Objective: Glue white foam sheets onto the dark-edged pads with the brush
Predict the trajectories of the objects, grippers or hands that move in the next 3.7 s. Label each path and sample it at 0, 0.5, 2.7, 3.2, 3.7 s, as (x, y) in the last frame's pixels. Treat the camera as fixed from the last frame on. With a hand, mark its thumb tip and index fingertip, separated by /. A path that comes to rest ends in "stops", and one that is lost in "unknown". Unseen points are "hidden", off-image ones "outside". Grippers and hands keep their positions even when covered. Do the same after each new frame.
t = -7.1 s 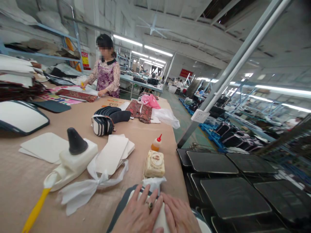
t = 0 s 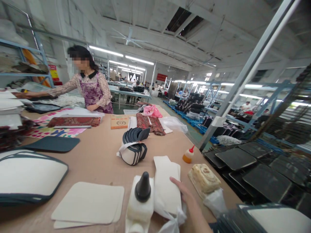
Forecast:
thick stack of white foam sheets: (167, 184) (204, 183) outside outside hidden
white plastic strip: (175, 221) (170, 206) hidden outside outside
right hand: (172, 178)/(172, 178) (219, 188)/(208, 184) (2, 221)/(50, 200) unknown

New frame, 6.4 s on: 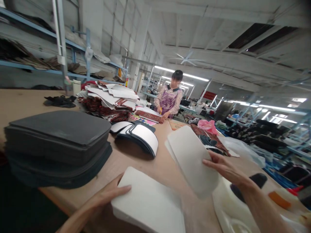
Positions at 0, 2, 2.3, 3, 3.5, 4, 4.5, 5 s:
thick stack of white foam sheets: (148, 204) (189, 175) (186, 174) (184, 170) stops
dark-edged pad: (143, 137) (143, 137) (143, 137) (143, 137) (142, 141) (173, 109) (163, 232) (162, 221)
white foam sheet: hidden (190, 174) (188, 169) (186, 167) stops
left hand: (131, 186)/(135, 177) (172, 166)/(162, 154) (175, 164)/(165, 155) (134, 167)/(134, 155) (135, 163)/(134, 155) (126, 152)/(126, 148) outside/(174, 232) outside/(172, 219)
right hand: (200, 162)/(193, 156) (213, 184)/(208, 179) (202, 174)/(208, 176) (146, 136)/(151, 131) (150, 137)/(155, 136) (188, 106)/(185, 110) (174, 207)/(168, 197) (185, 226)/(185, 217)

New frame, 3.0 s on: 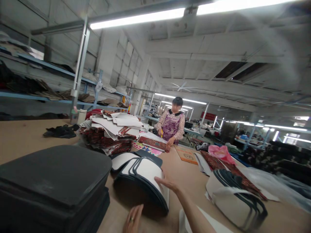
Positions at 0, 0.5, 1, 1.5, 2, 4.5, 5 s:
dark-edged pad: (150, 178) (152, 184) (196, 150) outside outside outside outside
left hand: (140, 232)/(141, 207) (143, 226)/(140, 208) (131, 204)/(130, 197) outside outside outside outside
right hand: (156, 176)/(160, 167) (161, 178)/(167, 176) (215, 145)/(210, 148) outside outside unknown

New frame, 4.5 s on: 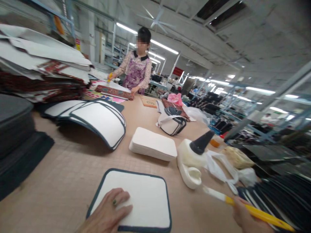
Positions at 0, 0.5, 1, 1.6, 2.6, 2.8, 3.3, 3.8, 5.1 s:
yellow-handled brush: (245, 207) (148, 173) (145, 175) (132, 194) (150, 123) (169, 129) (154, 122) (166, 130) (212, 126)
white foam sheet: (154, 140) (154, 140) (154, 140) (154, 140) (154, 140) (154, 140) (154, 140) (154, 140) (169, 120)
left hand: (118, 218)/(131, 210) (115, 230)/(121, 217) (115, 226)/(116, 222) (96, 220)/outside (140, 145)/(140, 148) (140, 145)/(140, 148) (135, 143)/(135, 146) (133, 143)/(135, 145) (135, 116)/(135, 115)
right hand: (231, 195)/(233, 197) (137, 169)/(139, 174) (137, 174)/(139, 179) (124, 195)/(126, 201) (147, 120)/(148, 124) (166, 127)/(167, 131) (149, 120)/(150, 123) (161, 128)/(161, 131) (193, 128)/(198, 116)

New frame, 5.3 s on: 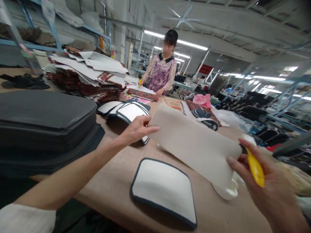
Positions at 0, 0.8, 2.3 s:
yellow-handled brush: (254, 163) (218, 192) (205, 191)
white foam sheet: (194, 144) (173, 192) (164, 184)
left hand: (160, 130)/(160, 125) (137, 183)/(144, 177) (140, 178)/(143, 175)
right hand: (228, 158)/(236, 142) (201, 186)/(212, 180) (196, 185)/(196, 178)

